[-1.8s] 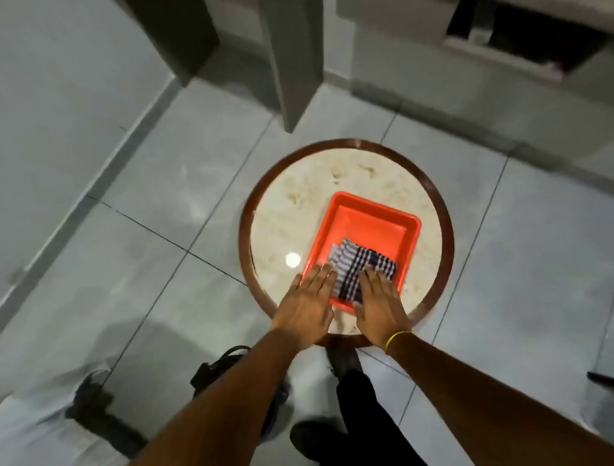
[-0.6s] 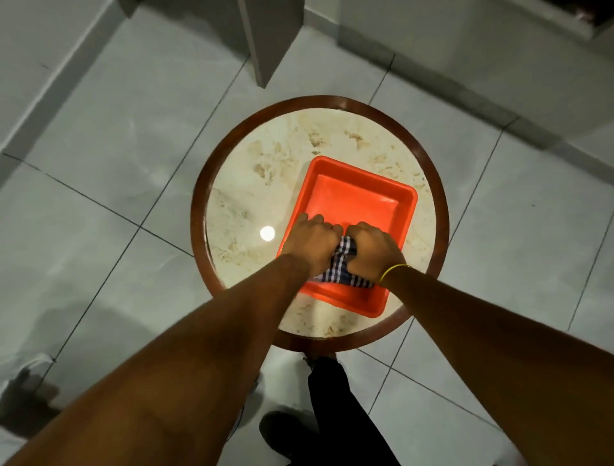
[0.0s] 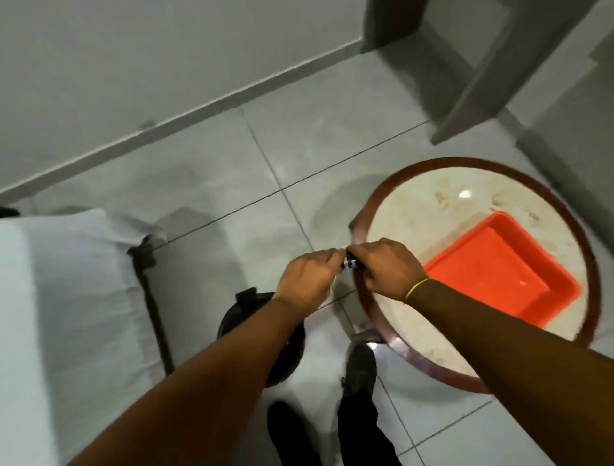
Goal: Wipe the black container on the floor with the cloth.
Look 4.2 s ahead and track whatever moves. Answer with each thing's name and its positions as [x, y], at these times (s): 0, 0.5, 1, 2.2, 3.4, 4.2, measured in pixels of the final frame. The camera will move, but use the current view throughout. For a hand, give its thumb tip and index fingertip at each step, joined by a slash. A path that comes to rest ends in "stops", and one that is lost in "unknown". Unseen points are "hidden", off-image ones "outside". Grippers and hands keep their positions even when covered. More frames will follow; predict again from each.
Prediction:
checkered cloth: [348, 261] [257, 326] [261, 338] [253, 368] [307, 359] [279, 321]
left hand: [325, 275]/[338, 251] [251, 359]/[251, 334] [238, 303]/[234, 294] [256, 290]/[248, 304] [249, 300]/[243, 315] [246, 297]/[243, 314]
right hand: [366, 268]/[353, 256] [271, 347]/[256, 331] [248, 341]/[256, 314] [257, 392]/[238, 387] [306, 350]/[318, 342] [259, 323]/[264, 304]

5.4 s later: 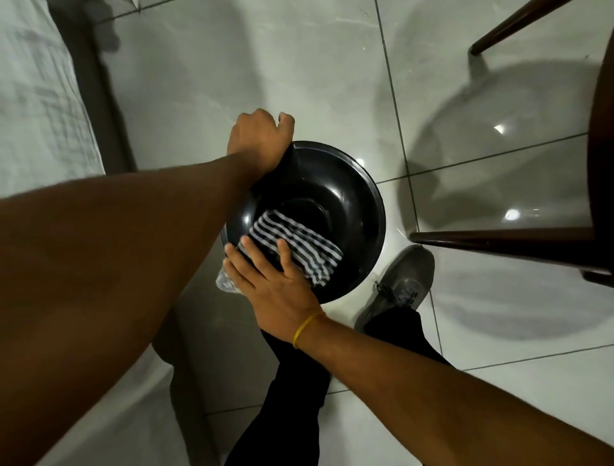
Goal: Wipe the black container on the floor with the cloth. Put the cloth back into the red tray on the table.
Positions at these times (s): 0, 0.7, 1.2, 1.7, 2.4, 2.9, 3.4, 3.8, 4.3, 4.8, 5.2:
checkered cloth: [280, 258] [261, 237] [328, 274] [354, 248] [329, 175] [313, 191] [311, 258] [342, 255] [349, 260] [370, 273] hidden
left hand: [282, 112]/[269, 143] [290, 117]/[277, 144] [282, 120]/[272, 140] [280, 122]/[271, 140] [283, 106]/[283, 136] [287, 113]/[278, 142] [304, 130]/[275, 143] [308, 116]/[291, 133] [325, 257]/[305, 225] [332, 269]/[339, 246] unknown
right hand: [253, 290]/[231, 253] [236, 275]/[218, 243] [314, 311]/[282, 288] [319, 273]/[330, 226] [272, 162]/[295, 132] [261, 223]/[268, 175] [287, 301]/[262, 265] [298, 282]/[305, 231] [364, 231]/[348, 197] [415, 251]/[408, 249] outside

